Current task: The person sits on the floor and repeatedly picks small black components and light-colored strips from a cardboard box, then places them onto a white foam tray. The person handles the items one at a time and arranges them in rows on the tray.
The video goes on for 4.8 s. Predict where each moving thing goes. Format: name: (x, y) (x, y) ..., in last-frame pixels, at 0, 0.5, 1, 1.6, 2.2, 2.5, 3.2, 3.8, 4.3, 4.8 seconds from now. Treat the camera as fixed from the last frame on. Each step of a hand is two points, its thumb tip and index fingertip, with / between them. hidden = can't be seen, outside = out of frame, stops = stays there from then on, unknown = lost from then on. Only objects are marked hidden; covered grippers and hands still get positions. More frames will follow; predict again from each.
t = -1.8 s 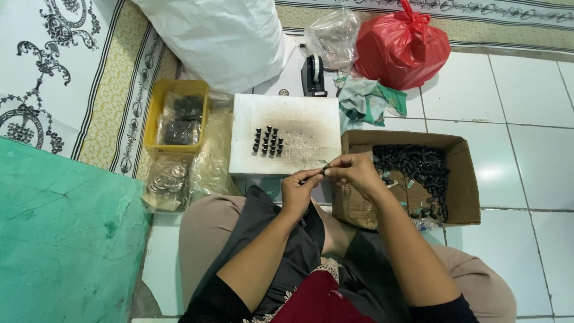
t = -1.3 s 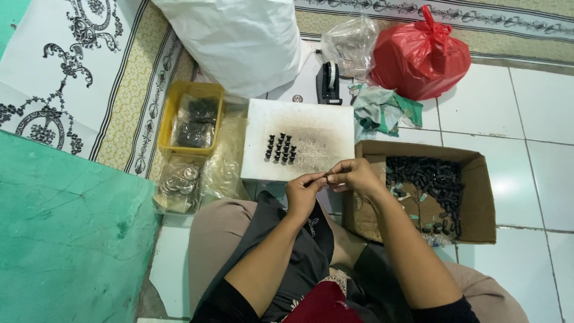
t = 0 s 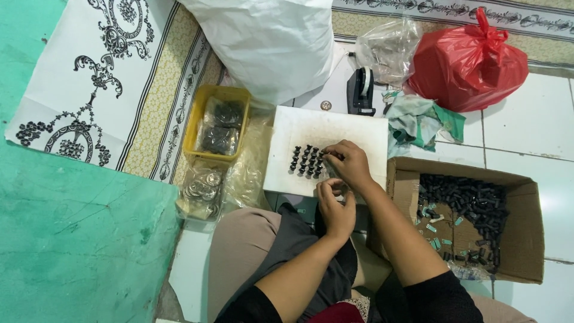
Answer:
small black plastic component: hidden hidden hidden hidden hidden hidden (400, 197) (387, 215) (355, 223) (362, 223)
small light-colored strip: hidden hidden hidden hidden hidden hidden hidden (376, 217) (349, 224) (358, 224)
left hand: (348, 193)/(341, 183) (348, 198)/(342, 186) (356, 205)/(356, 195) (365, 228)/(376, 226) (383, 200)/(391, 193) (382, 213)/(385, 197) (389, 205)/(399, 195) (377, 219)/(377, 214) (353, 227)/(353, 222) (359, 225)/(359, 218)
right hand: (325, 155)/(326, 149) (327, 159)/(328, 151) (404, 196)/(403, 188) (386, 225)/(387, 218) (371, 231)/(366, 221) (398, 206)/(399, 194) (394, 201)/(394, 194) (388, 219)/(389, 212) (353, 229)/(357, 225) (363, 227)/(366, 223)

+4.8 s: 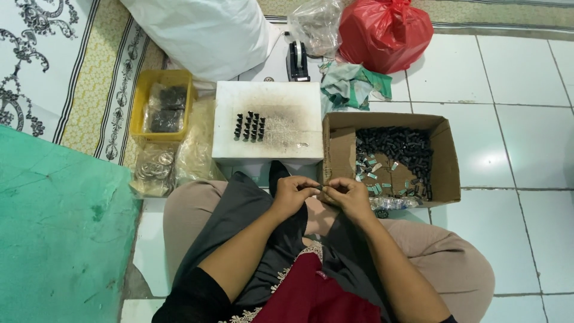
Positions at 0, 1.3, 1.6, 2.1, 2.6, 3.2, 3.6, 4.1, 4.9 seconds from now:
small black plastic component: (320, 188) (323, 191) (322, 185) (309, 168) (289, 138) (266, 114) (265, 114) (266, 124) (266, 124)
left hand: (318, 189)/(317, 183) (320, 192)/(320, 188) (318, 189)/(319, 182) (308, 175)/(307, 168) (298, 166)/(293, 155) (304, 166)/(304, 159) (306, 165)/(306, 160) (304, 166)/(305, 165) (309, 180)/(314, 169)
right hand: (322, 191)/(324, 187) (323, 196)/(324, 195) (322, 190)/(324, 186) (312, 173)/(314, 168) (298, 143)/(301, 139) (282, 120)/(281, 116) (281, 120)/(279, 116) (288, 121)/(284, 115) (406, 194)/(408, 189)

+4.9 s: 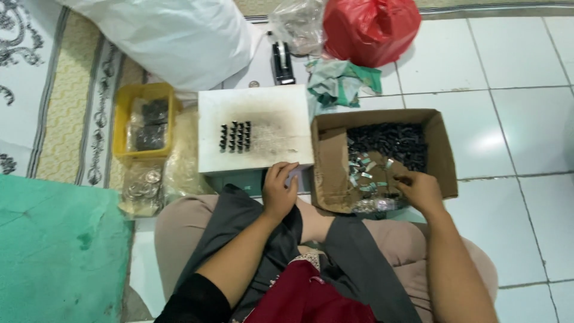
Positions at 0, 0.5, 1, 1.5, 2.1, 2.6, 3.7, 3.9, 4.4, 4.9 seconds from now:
small black plastic component: hidden hidden hidden hidden (361, 172) (360, 169) (348, 177) (324, 189) (287, 181) (272, 182)
small light-colored strip: hidden hidden hidden hidden hidden hidden (335, 177) (314, 189) (290, 178) (290, 174)
left hand: (293, 175)/(298, 164) (317, 196)/(326, 188) (348, 195)/(345, 190) (347, 194)/(345, 182) (348, 187)/(350, 167) (343, 193)/(347, 186) (337, 181)/(337, 173) (318, 192)/(318, 184) (289, 181)/(288, 173) (291, 176)/(289, 169)
right hand: (396, 182)/(397, 176) (359, 178)/(352, 163) (350, 181)/(353, 165) (352, 178)/(353, 165) (350, 182)/(345, 169) (351, 174)/(348, 166) (345, 177)/(340, 171) (324, 187)/(324, 182) (301, 175)/(303, 170) (295, 174)/(296, 172)

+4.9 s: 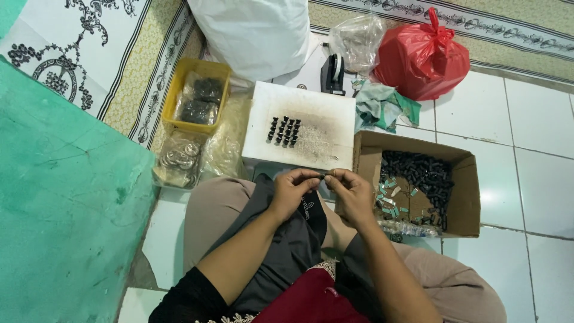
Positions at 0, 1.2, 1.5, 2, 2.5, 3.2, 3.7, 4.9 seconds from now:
small black plastic component: (323, 177) (316, 169) (312, 169) (307, 161) (307, 148) (292, 149) stops
left hand: (319, 179)/(317, 172) (315, 173)/(312, 168) (312, 173)/(309, 168) (303, 168)/(302, 157) (304, 171)/(303, 159) (300, 168)/(302, 159) (339, 208)/(342, 204) (353, 209)/(359, 195)
right hand: (325, 178)/(325, 176) (319, 172)/(321, 169) (315, 171)/(316, 169) (304, 167)/(307, 162) (310, 150)/(310, 145) (323, 161)/(322, 152) (402, 203)/(402, 197) (358, 203)/(358, 192)

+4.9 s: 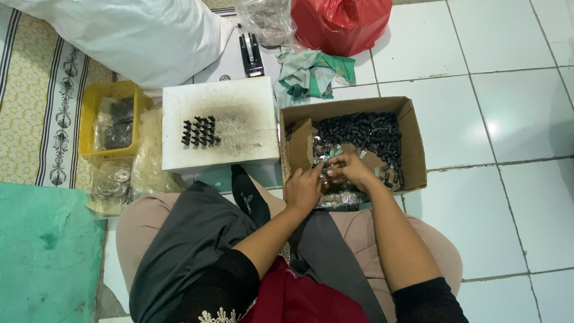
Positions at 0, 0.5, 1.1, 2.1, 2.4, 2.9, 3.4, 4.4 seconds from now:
small black plastic component: hidden hidden hidden (340, 150) (316, 161) (263, 163) stops
small light-colored strip: hidden hidden hidden (323, 168) (282, 164) (260, 163) (259, 164) hidden
left hand: (319, 181)/(321, 165) (323, 184)/(322, 181) (323, 184)/(320, 181) (323, 171)/(322, 166) (280, 166)/(281, 157) (263, 168)/(256, 161) stops
right hand: (327, 173)/(328, 162) (327, 160)/(328, 154) (323, 158)/(321, 158) (337, 148)/(340, 147) (317, 163)/(322, 158) (264, 163)/(267, 159) stops

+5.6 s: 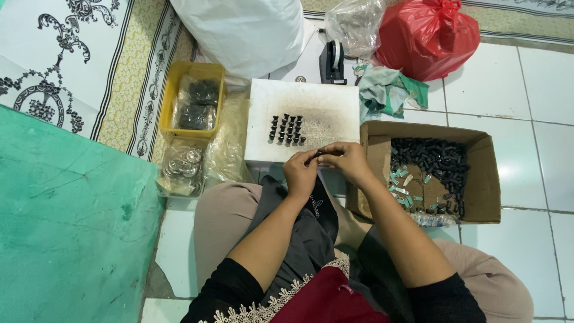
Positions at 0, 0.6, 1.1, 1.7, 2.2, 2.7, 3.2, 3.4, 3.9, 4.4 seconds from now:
small black plastic component: (319, 153) (302, 125) (296, 124) (296, 126) (296, 126) (297, 128) (302, 141) stops
left hand: (317, 159)/(316, 150) (321, 165)/(316, 155) (320, 164)/(319, 160) (322, 164)/(318, 158) (322, 165)/(318, 157) (321, 165)/(319, 158) (325, 165)/(328, 159) (329, 177)/(336, 170) (365, 199)/(367, 194) (357, 199)/(353, 196)
right hand: (316, 160)/(319, 152) (312, 131)/(311, 126) (309, 135)/(308, 129) (310, 135)/(308, 130) (309, 137)/(308, 132) (312, 138)/(308, 132) (369, 153)/(367, 145) (409, 178)/(409, 172) (394, 195)/(394, 189) (393, 182)/(389, 175)

